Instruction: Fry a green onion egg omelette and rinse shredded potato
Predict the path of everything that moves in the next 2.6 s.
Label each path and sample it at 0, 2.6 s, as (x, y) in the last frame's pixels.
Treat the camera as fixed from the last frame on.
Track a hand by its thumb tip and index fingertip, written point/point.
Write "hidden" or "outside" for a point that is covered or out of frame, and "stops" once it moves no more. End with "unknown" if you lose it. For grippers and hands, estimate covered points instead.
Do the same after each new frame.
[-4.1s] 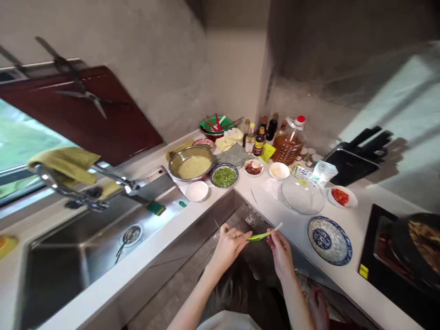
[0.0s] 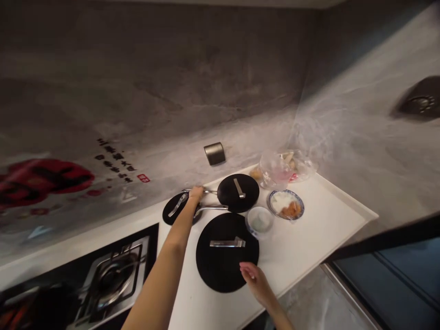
black frying pan with steel handle: (238, 193) outside

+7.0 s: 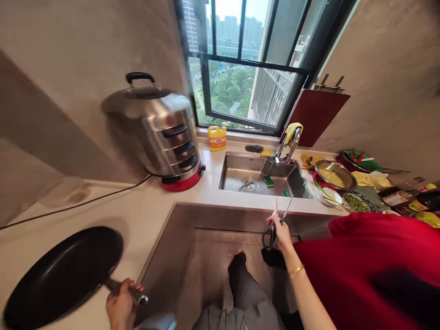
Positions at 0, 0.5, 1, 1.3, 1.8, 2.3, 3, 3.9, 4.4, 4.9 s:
black frying pan with steel handle: (65, 275) hidden hidden hidden hidden hidden (175, 193) (175, 193) (175, 193) hidden
black-handled kitchen scissors: (274, 225) (276, 191) (277, 172) (272, 173) (278, 172) (282, 172) (269, 167) stops

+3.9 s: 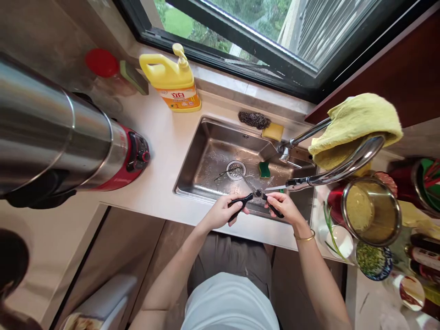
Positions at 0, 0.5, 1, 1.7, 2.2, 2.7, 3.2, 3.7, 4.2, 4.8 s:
green onion stalk: (330, 229) (330, 229) (330, 229) (330, 229) (330, 229) (330, 229) (338, 234) outside outside outside
black-handled kitchen scissors: (257, 196) (258, 186) (258, 182) (275, 231) (276, 220) (306, 282) outside outside outside outside
left hand: (245, 203)/(251, 195) (251, 198)/(254, 189) (253, 196)/(253, 189) (282, 196)/(283, 196) (334, 169)/(330, 176) (283, 204)/(278, 198) (357, 267)/(350, 259) outside outside outside
right hand: (267, 197)/(263, 199) (262, 192)/(253, 194) (260, 198)/(263, 195) (271, 240)/(262, 246) (271, 230)/(270, 233) (296, 287)/(291, 285) outside outside outside outside

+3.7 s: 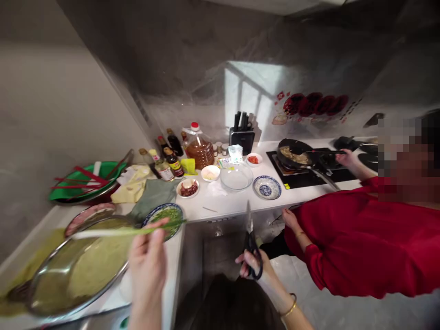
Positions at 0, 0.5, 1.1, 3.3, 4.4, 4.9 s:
green onion stalk: (137, 231) (210, 220) (193, 272) (272, 171) (291, 139) (294, 138)
black-handled kitchen scissors: (251, 238) (259, 212) (213, 228) hidden (316, 148) (318, 147)
left hand: (161, 231)/(160, 225) (197, 223)/(197, 221) (173, 291)/(172, 287) (277, 171)/(275, 178) (299, 136)/(296, 140) (301, 137)/(298, 140)
right hand: (246, 253)/(243, 260) (249, 228)/(242, 232) (201, 253)/(206, 252) unknown

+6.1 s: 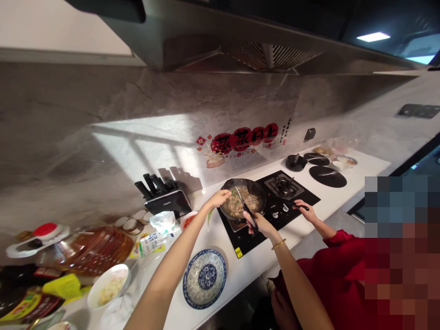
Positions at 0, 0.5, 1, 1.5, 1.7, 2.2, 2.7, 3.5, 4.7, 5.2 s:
green onion stalk: (224, 196) (217, 195) (222, 198) (225, 198) (226, 197) (228, 197) (227, 203) (221, 230) (228, 194) (228, 194)
black-handled kitchen scissors: (246, 210) (252, 221) (247, 215) (244, 215) (246, 215) (246, 214) (249, 212) (254, 218) hidden (245, 213)
left hand: (233, 191)/(230, 199) (223, 195)/(222, 200) (228, 197)/(226, 202) (231, 198)/(229, 202) (231, 196)/(230, 200) (234, 199)/(231, 201) (234, 205)/(231, 208) (214, 234)/(219, 236) (224, 195)/(228, 198) (225, 195)/(228, 197)
right hand: (243, 213)/(250, 226) (251, 226)/(251, 237) (243, 217)/(246, 231) (279, 211)/(278, 216) (296, 212)/(301, 212) (293, 216)/(299, 214) (295, 213)/(301, 212) (270, 204)/(274, 206) unknown

